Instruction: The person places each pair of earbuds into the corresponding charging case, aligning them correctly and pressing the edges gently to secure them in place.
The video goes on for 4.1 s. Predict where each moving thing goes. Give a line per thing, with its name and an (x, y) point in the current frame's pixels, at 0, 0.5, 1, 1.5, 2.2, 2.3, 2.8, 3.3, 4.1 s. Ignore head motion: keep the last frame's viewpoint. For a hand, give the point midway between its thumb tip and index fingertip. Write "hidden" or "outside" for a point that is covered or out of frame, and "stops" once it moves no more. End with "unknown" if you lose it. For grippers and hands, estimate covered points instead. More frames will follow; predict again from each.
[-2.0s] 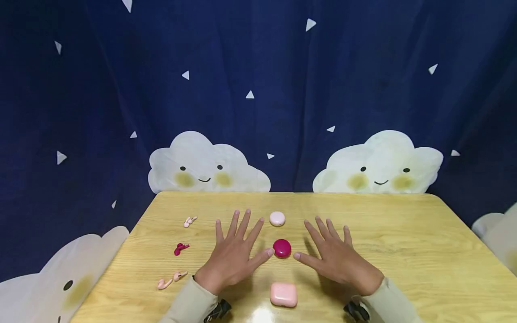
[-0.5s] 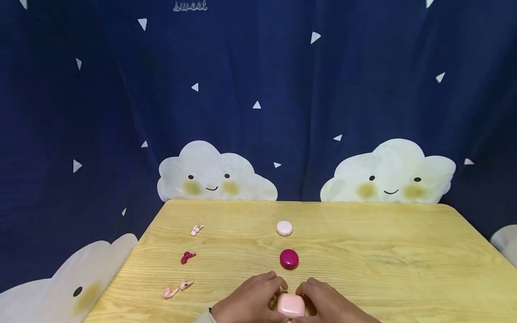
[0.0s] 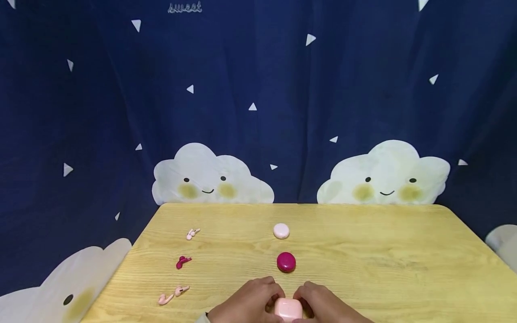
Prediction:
peach-pink rectangular charging case: (288, 310) (288, 311) (287, 306) (286, 299) (284, 282) (284, 281) (287, 281) (291, 281) (290, 285)
left hand: (288, 312) (286, 312) (284, 308) (283, 298) (280, 282) (279, 281) (281, 284) (284, 275) (289, 282)
right hand: (293, 312) (294, 315) (295, 309) (293, 301) (293, 280) (293, 280) (294, 282) (296, 276) (295, 281)

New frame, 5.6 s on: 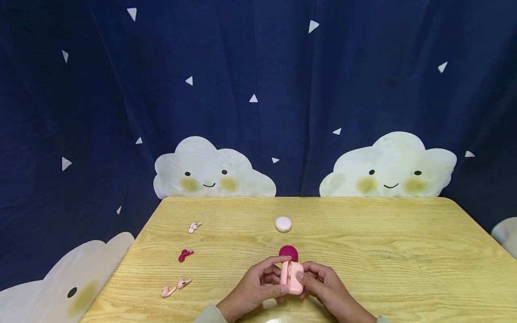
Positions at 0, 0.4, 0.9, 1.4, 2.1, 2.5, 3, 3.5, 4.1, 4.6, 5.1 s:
left hand: (290, 273) (290, 270) (287, 270) (286, 269) (285, 267) (284, 265) (280, 265) (280, 265) (279, 265) (278, 263) (254, 249)
right hand: (298, 273) (298, 271) (298, 271) (298, 271) (298, 271) (299, 270) (298, 276) (295, 283) (295, 288) (295, 284) (295, 282)

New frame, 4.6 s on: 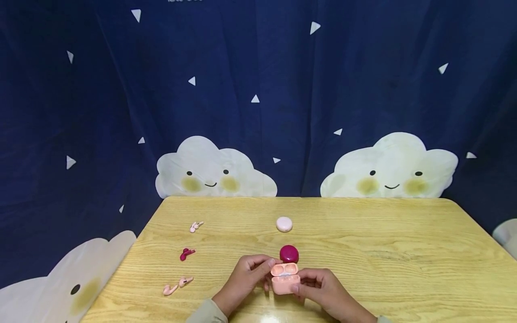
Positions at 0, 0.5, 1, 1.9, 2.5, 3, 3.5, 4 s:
peach-pink earbud: (170, 290) (170, 290) (170, 290) (170, 290) (174, 289) (173, 289) (170, 285) (177, 275)
left hand: (278, 262) (255, 248) (214, 246) (172, 278) (173, 288) (170, 290) (167, 285) (178, 274)

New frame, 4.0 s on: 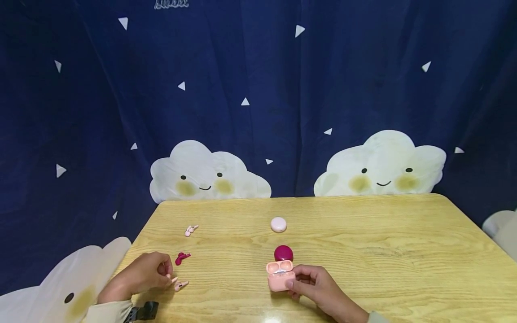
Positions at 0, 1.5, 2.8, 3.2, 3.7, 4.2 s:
peach-pink earbud: (171, 279) (237, 247) (279, 271) stops
left hand: (172, 278) (242, 247) (275, 263) (283, 272) (282, 271) (280, 265)

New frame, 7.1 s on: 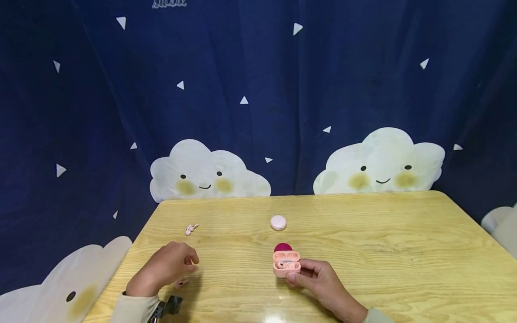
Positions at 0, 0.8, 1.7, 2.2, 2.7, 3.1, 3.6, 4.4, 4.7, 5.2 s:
peach-pink rectangular charging case: (287, 265) (286, 264) (287, 264) (286, 262) (280, 257) (276, 256) (277, 256) (281, 257) (284, 257) (285, 257)
peach-pink earbud: (280, 265) (281, 265) (280, 265) (279, 263) (274, 258) (270, 257) (270, 257) hidden hidden hidden
peach-pink earbud: (180, 284) (185, 281) (189, 278) (202, 265) (222, 247) (241, 240) (262, 238) (276, 247) (281, 251) (282, 253)
left hand: (200, 268) (185, 282) (185, 277) (206, 267) (224, 247) (245, 241) (266, 240) (281, 249) (286, 253) (287, 257)
right hand: (291, 272) (291, 271) (291, 271) (290, 270) (284, 264) stops

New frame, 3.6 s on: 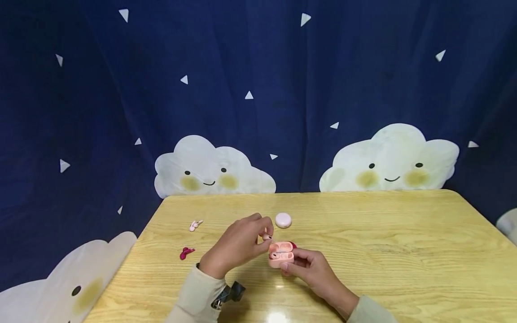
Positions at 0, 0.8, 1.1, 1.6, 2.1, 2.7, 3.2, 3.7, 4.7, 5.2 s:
peach-pink earbud: (266, 237) (281, 247) (285, 251) (287, 253) stops
left hand: (271, 239) (285, 249) (291, 253) (292, 256) (290, 254) (290, 253) (290, 251) (290, 251) (285, 243) (275, 235)

